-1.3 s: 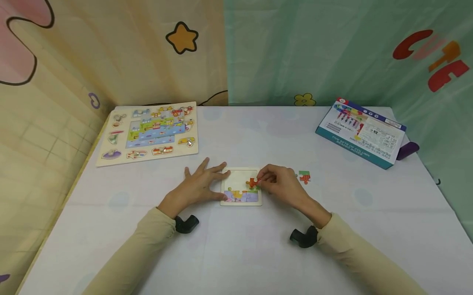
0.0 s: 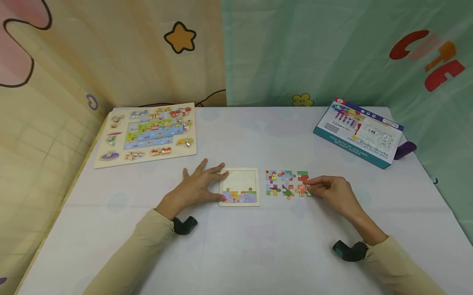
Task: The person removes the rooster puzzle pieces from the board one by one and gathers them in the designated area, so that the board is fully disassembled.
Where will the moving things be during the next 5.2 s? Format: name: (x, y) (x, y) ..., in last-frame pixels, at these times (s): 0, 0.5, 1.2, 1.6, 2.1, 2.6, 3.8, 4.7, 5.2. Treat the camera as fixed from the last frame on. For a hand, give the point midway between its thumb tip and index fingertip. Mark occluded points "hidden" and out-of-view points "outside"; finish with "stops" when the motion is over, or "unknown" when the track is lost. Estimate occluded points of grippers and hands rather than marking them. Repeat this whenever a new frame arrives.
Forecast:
purple and pink corner puzzle piece: (227, 197) (227, 197) (227, 197) (227, 197) (227, 196) (226, 196) (265, 203) (271, 205) (271, 206)
right hand: (308, 187) (308, 188) (261, 189) (230, 196) (230, 198) (230, 197) (269, 202) (274, 204) (274, 204)

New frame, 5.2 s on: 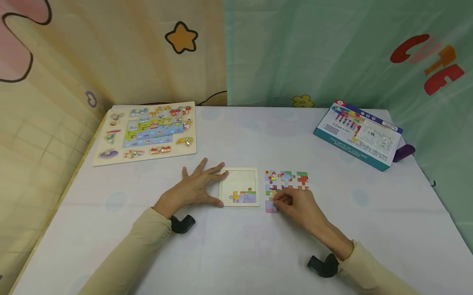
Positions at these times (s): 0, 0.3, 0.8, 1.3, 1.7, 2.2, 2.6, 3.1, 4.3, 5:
yellow and purple puzzle piece: (238, 197) (238, 197) (238, 197) (238, 197) (238, 197) (241, 195) (272, 201) (287, 207) stops
right hand: (273, 204) (263, 199) (244, 197) (244, 198) (244, 198) (247, 196) (277, 201) (294, 206) (291, 203) (249, 192)

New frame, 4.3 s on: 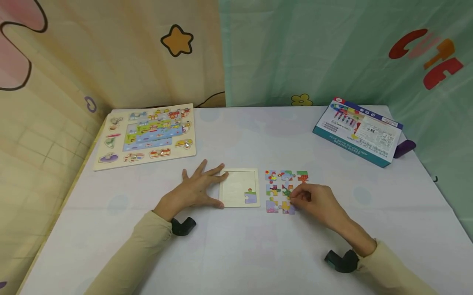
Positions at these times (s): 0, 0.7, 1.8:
purple and green corner puzzle piece: (251, 197) (250, 197) (269, 200)
right hand: (291, 202) (249, 192) (269, 195)

